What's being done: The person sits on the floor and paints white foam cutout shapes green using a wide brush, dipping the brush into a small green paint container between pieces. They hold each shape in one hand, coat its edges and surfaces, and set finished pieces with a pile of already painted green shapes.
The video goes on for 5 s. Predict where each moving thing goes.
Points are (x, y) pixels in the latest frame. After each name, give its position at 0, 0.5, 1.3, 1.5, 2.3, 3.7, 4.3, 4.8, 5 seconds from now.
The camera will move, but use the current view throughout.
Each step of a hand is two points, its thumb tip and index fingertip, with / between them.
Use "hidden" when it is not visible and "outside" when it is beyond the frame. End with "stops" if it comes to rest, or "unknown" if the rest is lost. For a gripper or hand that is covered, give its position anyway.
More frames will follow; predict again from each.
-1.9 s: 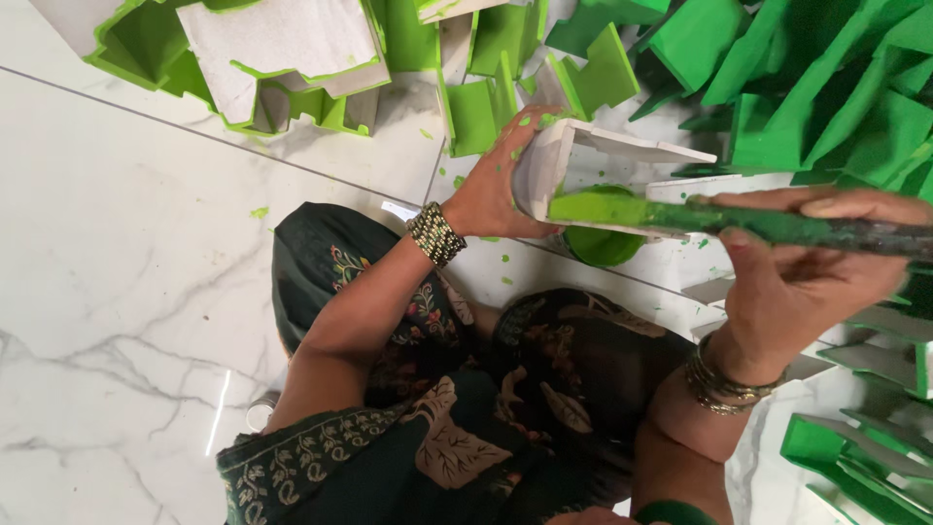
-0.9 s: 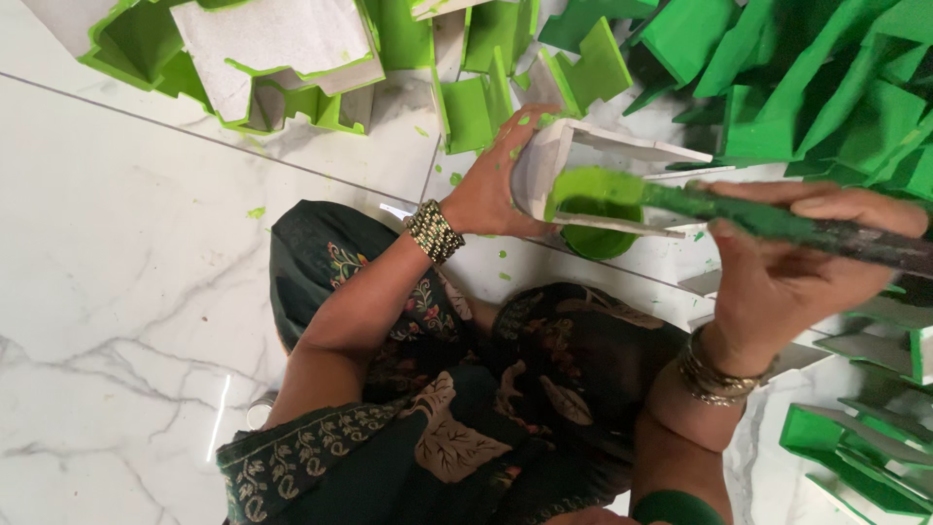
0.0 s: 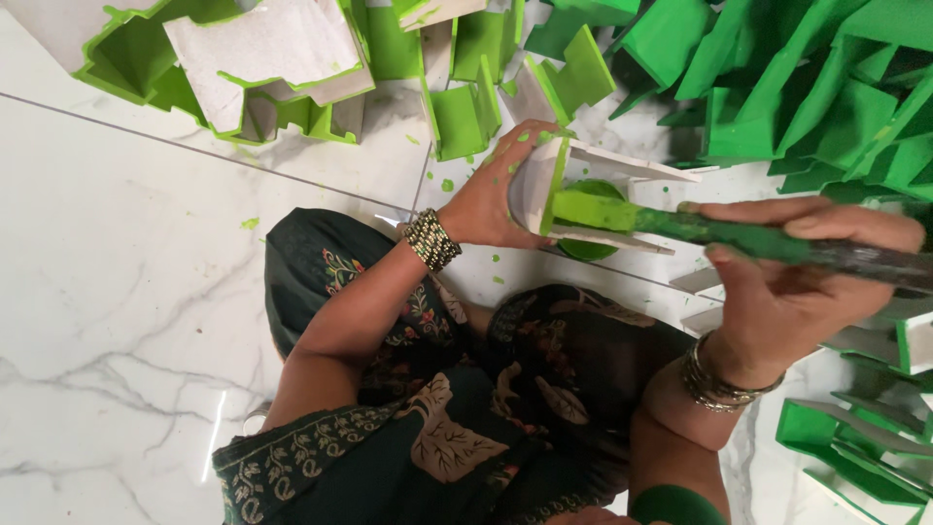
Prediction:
white U-shaped foam cutout: (576, 178) (572, 196) (562, 196) (562, 195) (590, 141) (591, 127) (586, 132) (582, 121) (578, 117)
long-handled paintbrush: (758, 241) (764, 231) (779, 210) (771, 216) (768, 224) (753, 260) (754, 241) (751, 254) (759, 258)
left hand: (549, 247)/(557, 134) (550, 251)/(561, 143) (551, 248)/(560, 138) (547, 249)/(558, 139) (564, 221)/(524, 137) (565, 214)/(511, 138) (565, 211)/(509, 136) (565, 207)/(513, 123) (564, 204)/(510, 123)
right hand: (710, 230)/(807, 229) (734, 223)/(826, 232) (746, 201)/(836, 216) (724, 199)/(820, 209) (759, 189)/(840, 215) (684, 224)/(790, 241) (688, 200)/(784, 214) (673, 197)/(758, 212) (682, 203)/(758, 215)

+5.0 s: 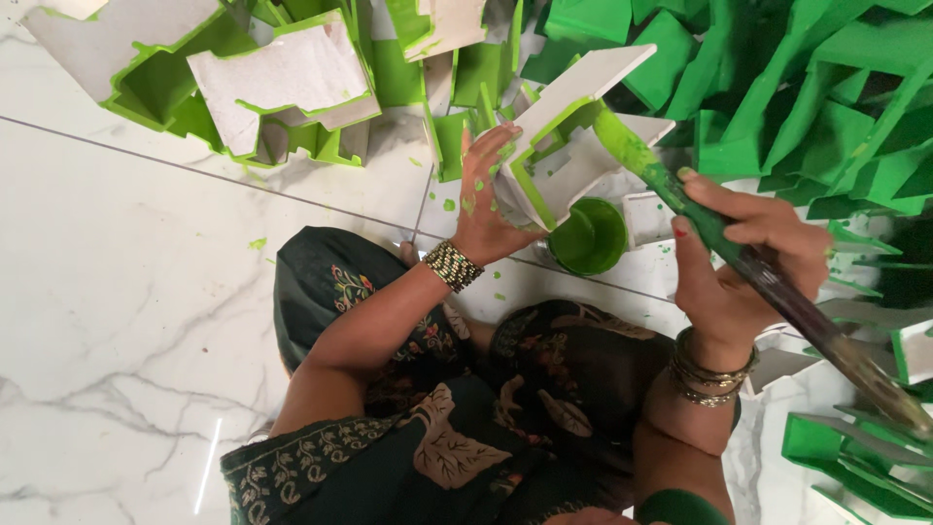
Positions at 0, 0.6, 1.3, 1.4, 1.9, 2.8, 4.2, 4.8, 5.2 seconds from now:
white U-shaped foam cutout: (574, 139) (574, 138) (577, 158) (579, 157) (581, 162) (559, 147) (543, 142) (548, 137) (546, 134)
long-handled paintbrush: (751, 267) (739, 272) (792, 200) (794, 200) (809, 215) (755, 250) (745, 268) (746, 252) (747, 260)
left hand: (562, 221)/(509, 144) (562, 220)/(506, 144) (556, 236)/(506, 165) (558, 237)/(505, 170) (556, 241)/(508, 173) (552, 209)/(488, 134) (544, 189)/(480, 118) (542, 197)/(476, 125) (539, 195)/(472, 122)
right hand: (675, 216)/(748, 226) (670, 224)/(733, 232) (795, 196)/(865, 211) (790, 198)/(858, 213) (816, 217)/(893, 233) (719, 241)/(794, 239) (671, 245)/(752, 250) (674, 231)/(747, 232) (667, 230)/(740, 228)

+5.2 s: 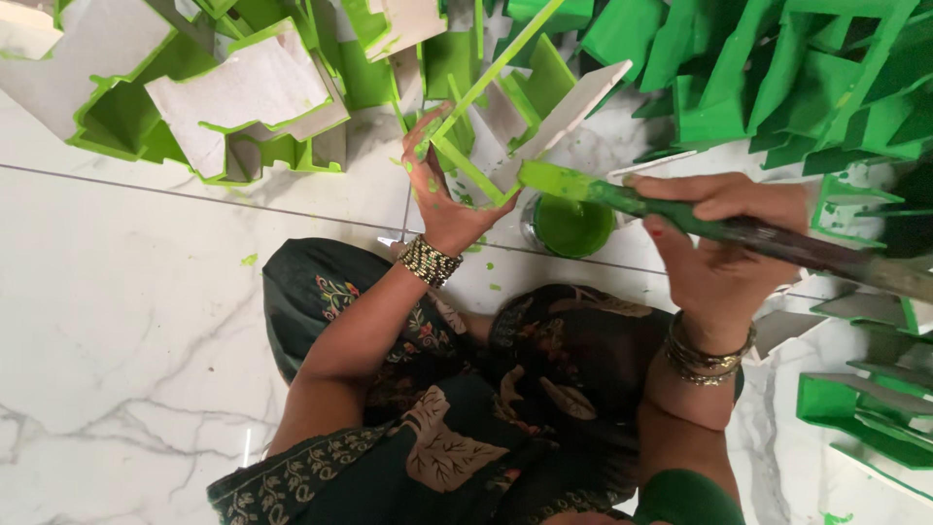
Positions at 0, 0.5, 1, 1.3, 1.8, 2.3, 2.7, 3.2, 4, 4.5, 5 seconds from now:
white U-shaped foam cutout: (520, 120) (517, 117) (451, 119) (448, 131) (477, 132) (482, 133) (498, 123) (497, 128) (498, 122) (495, 122) (506, 129)
long-handled paintbrush: (729, 229) (742, 202) (668, 192) (599, 188) (701, 204) (770, 211) (766, 163) (733, 182) (741, 206) (732, 219) (766, 160)
left hand: (522, 182)/(443, 116) (517, 179)/(443, 115) (484, 150)/(381, 97) (481, 169)/(381, 106) (499, 164)/(426, 102) (504, 169)/(432, 107) (506, 174)/(433, 115) (506, 200)/(421, 134) (505, 193)/(424, 130) (503, 193)/(423, 126) (504, 205)/(419, 141)
right hand: (647, 206)/(719, 198) (661, 179)/(733, 178) (616, 195)/(642, 185) (576, 197)/(589, 186) (653, 203)/(677, 192) (710, 198)/(757, 193) (834, 171)/(883, 151) (721, 185)/(776, 172) (698, 189)/(767, 190) (674, 197)/(739, 194) (783, 154)/(840, 157)

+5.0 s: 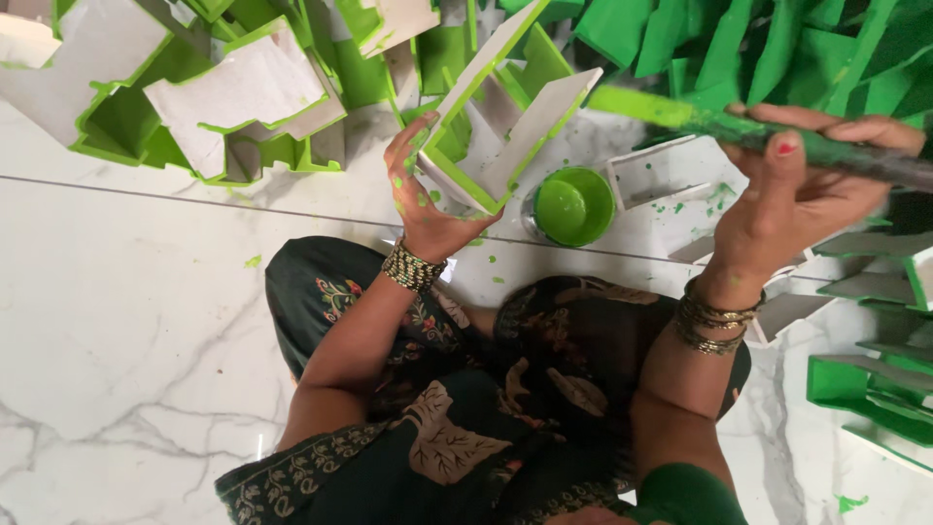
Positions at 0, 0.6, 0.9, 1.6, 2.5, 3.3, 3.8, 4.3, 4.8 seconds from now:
white U-shaped foam cutout: (503, 120) (511, 128) (514, 133) (511, 128) (510, 120) (514, 118) (522, 116) (539, 123) (538, 132)
long-handled paintbrush: (765, 137) (796, 151) (796, 150) (789, 174) (737, 240) (716, 255) (717, 245) (707, 254) (777, 160)
left hand: (504, 196)/(417, 134) (505, 208)/(423, 147) (507, 211)/(426, 152) (504, 203)/(427, 140) (511, 193)/(433, 130) (513, 190)/(431, 129) (526, 199)/(452, 122) (533, 210)/(465, 130) (529, 211)/(464, 137)
right hand: (782, 129)/(840, 130) (833, 155)/(897, 153) (791, 132)/(852, 150) (806, 167)/(875, 162) (670, 219)/(729, 212) (656, 241)/(720, 229) (660, 233)/(721, 223) (635, 243)/(694, 230) (827, 193)/(887, 182)

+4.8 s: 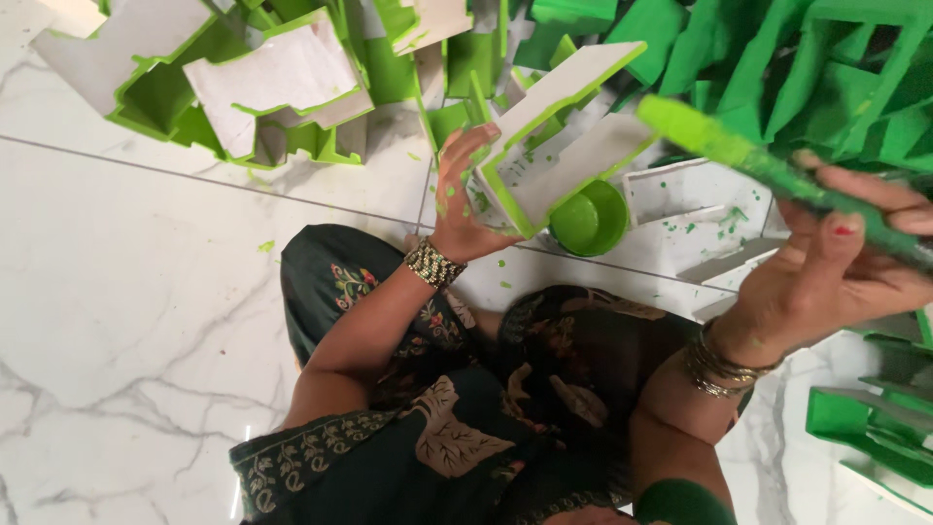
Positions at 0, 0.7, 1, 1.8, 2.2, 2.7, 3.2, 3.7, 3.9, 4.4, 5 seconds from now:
white U-shaped foam cutout: (558, 140) (576, 160) (551, 148) (543, 186) (552, 194) (551, 199) (541, 221) (525, 169) (491, 121) (512, 135) (514, 132)
long-handled paintbrush: (795, 184) (844, 154) (844, 157) (759, 265) (761, 265) (770, 282) (785, 267) (805, 163) (704, 159) (642, 175) (720, 210)
left hand: (542, 217)/(486, 139) (543, 241)/(493, 169) (483, 167)/(455, 118) (476, 141)/(521, 146) (481, 144)/(519, 150) (483, 147)/(515, 153) (486, 155)/(521, 164) (446, 128)/(491, 131) (408, 108)/(453, 100) (430, 110)/(471, 104) (437, 108)/(481, 102)
right hand: (842, 219)/(902, 213) (875, 187)/(923, 191) outside/(928, 178) (847, 293)/(875, 247) (829, 280)/(859, 243) (815, 277)/(873, 257) (855, 304)/(906, 264) (813, 170)/(875, 161) (663, 161)/(692, 148) (620, 182)/(635, 170) (679, 209)/(700, 202)

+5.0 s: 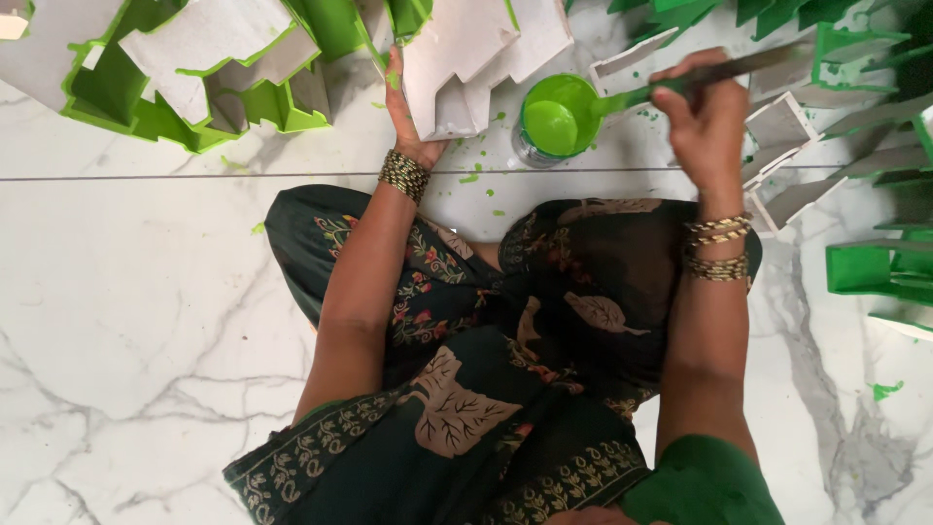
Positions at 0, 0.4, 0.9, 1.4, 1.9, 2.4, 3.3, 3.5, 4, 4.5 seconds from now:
white U-shaped foam cutout: (474, 55) (499, 71) (522, 97) (524, 104) (525, 111) (532, 127) (529, 141) (526, 141) (496, 95) (505, 105)
long-handled paintbrush: (697, 77) outside (720, 78) (721, 79) (724, 77) (736, 76) (746, 79) (761, 24) (771, 98) (767, 56)
left hand: (390, 48)/(434, 32) (422, 40)/(473, 25) (449, 62)/(479, 62) (448, 67)/(488, 70) (451, 71)/(486, 70) (458, 72)/(504, 76) (461, 78)/(502, 84) (460, 76)/(499, 80) (425, 65)/(467, 54) (431, 66)/(475, 59)
right hand: (655, 88)/(675, 74) outside (825, 79)/(826, 48) (809, 87)/(832, 41) (771, 74)/(822, 42) (772, 84)/(832, 48) (822, 93)/(873, 33) (821, 37)/(866, 7) (899, 88)/(903, 50) (835, 69)/(867, 37)

